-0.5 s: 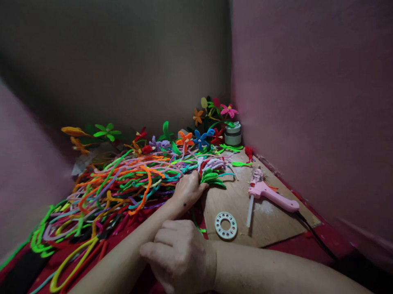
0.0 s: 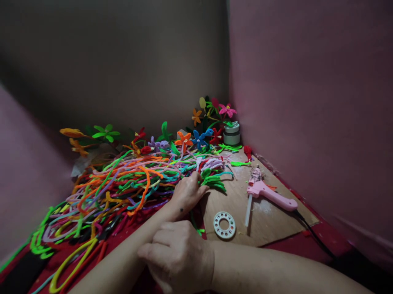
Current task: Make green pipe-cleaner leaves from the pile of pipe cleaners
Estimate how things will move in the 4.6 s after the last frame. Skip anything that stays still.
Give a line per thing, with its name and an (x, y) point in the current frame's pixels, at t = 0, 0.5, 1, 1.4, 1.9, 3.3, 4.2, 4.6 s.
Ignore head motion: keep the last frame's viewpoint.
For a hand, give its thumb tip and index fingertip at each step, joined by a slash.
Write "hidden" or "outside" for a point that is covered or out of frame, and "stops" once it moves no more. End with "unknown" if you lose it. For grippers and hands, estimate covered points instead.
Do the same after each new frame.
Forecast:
left hand: (206, 187)/(201, 181) (202, 186)/(199, 182) (203, 184)/(202, 182) (207, 188)/(203, 184) (208, 191)/(203, 193) (128, 203)/(134, 191) (126, 211)/(133, 196) (126, 211)/(132, 200)
right hand: (149, 266)/(144, 261) (149, 265)/(148, 261) (146, 270)/(146, 265) (147, 273)/(146, 269) (148, 272)/(145, 269) (150, 270)/(137, 276) (126, 251)/(118, 267) (130, 188)/(114, 178)

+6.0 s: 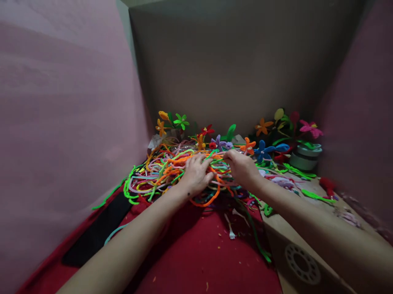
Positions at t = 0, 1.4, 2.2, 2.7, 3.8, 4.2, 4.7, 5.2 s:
green pipe cleaner: (215, 153) (222, 200) (206, 238) (203, 254) (221, 250) (230, 247) (207, 213) (215, 224)
green pipe cleaner: hidden hidden hidden (253, 181) (386, 92) (239, 177) (204, 187) (202, 202)
left hand: (214, 173)/(214, 158) (192, 176)/(195, 177) (180, 179)/(174, 182) (211, 181)/(208, 182) (232, 169)/(233, 164) (220, 194)/(225, 168) (183, 160)/(189, 168) (181, 167)/(185, 174)
right hand: (226, 160)/(223, 162) (249, 232)/(234, 213) outside (254, 189)/(250, 189) (353, 186)/(348, 193) (248, 202)/(254, 212) (232, 247)/(238, 271) (238, 290)/outside

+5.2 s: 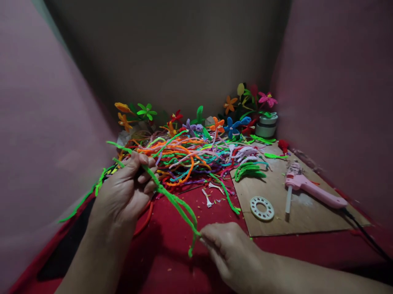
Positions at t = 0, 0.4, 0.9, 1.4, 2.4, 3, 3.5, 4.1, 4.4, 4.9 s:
green pipe cleaner: (175, 198) (183, 205) (163, 206) (179, 188) (181, 207) stops
green pipe cleaner: (157, 183) (162, 181) (153, 198) (171, 192) (162, 220) stops
green pipe cleaner: hidden hidden hidden hidden hidden hidden (171, 155) (174, 137) (189, 134) (196, 194)
left hand: (141, 157)/(144, 163) (146, 159)/(153, 167) (127, 163)/(131, 165) (139, 179)/(139, 176) (120, 176)/(117, 173) (166, 169)/(168, 160) (166, 166)/(164, 153) (166, 162)/(165, 151) (166, 164)/(165, 153) (181, 201)/(187, 197)
right hand: (209, 244)/(206, 256) (176, 248)/(184, 196) (184, 230)/(177, 242) (224, 212)/(216, 213) (218, 209)/(207, 205) unknown

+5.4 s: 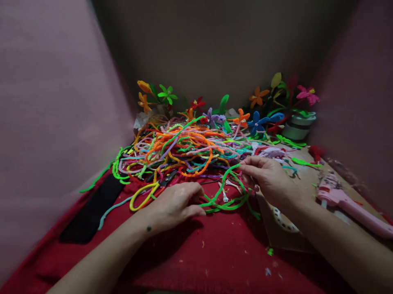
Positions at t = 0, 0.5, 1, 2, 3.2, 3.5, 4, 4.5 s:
green pipe cleaner: (219, 190) (203, 140) hidden hidden hidden hidden hidden hidden
pile of multicolored pipe cleaners: (187, 147) (187, 147) (187, 147) (182, 145) (183, 143) (183, 143) (183, 142) (180, 137)
left hand: (203, 206)/(200, 204) (171, 141)/(172, 143) (178, 148)/(181, 147) (136, 134)/(138, 130) (178, 153)/(184, 145) (178, 159)/(176, 161) (181, 159)/(180, 159) (178, 165)/(181, 166)
right hand: (238, 167)/(243, 170) (233, 142)/(232, 146) (189, 164)/(179, 139) (194, 137)/(197, 137) (193, 131)/(199, 132) (194, 132)/(197, 132) (199, 140)/(194, 134) (197, 132)/(198, 130)

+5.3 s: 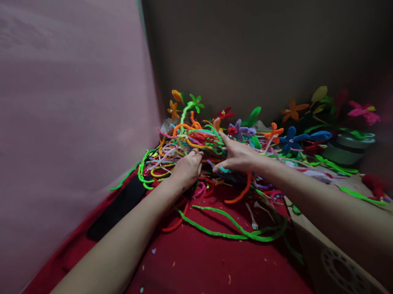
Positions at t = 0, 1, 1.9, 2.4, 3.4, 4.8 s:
green pipe cleaner: hidden hidden (145, 156) (138, 135) (250, 171) (230, 214)
left hand: (201, 161)/(204, 156) (191, 159)/(197, 158) (174, 143)/(174, 141) (155, 124)/(156, 127) (235, 188)/(223, 199) (204, 216)/(185, 222)
right hand: (217, 166)/(217, 136) (225, 148)/(222, 144) (212, 165)/(217, 140) (212, 172)/(215, 141) (305, 135)/(316, 137) (314, 211)/(304, 207)

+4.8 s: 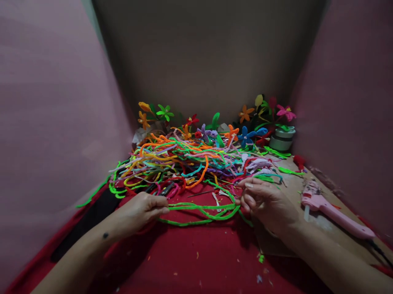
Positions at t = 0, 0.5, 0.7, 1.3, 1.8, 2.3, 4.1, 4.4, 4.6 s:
green pipe cleaner: (203, 207) (206, 212) (212, 221) stops
pile of multicolored pipe cleaners: (179, 160) (179, 160) (179, 160) (179, 160) (184, 155) (182, 152) (184, 162) stops
left hand: (172, 210)/(155, 219) (165, 212)/(158, 220) (163, 215)/(159, 220) (179, 178)/(180, 174) (176, 158)/(179, 151) (155, 142)/(162, 139) (168, 177)/(173, 181) (165, 176)/(170, 178) (161, 178)/(165, 182)
right hand: (246, 186)/(241, 185) (243, 187)/(241, 189) (240, 191)/(239, 194) (218, 188)/(216, 188) (200, 162)/(196, 146) (199, 150)/(196, 145) (201, 174)/(189, 168) (204, 175)/(190, 171) (204, 176)/(191, 172)

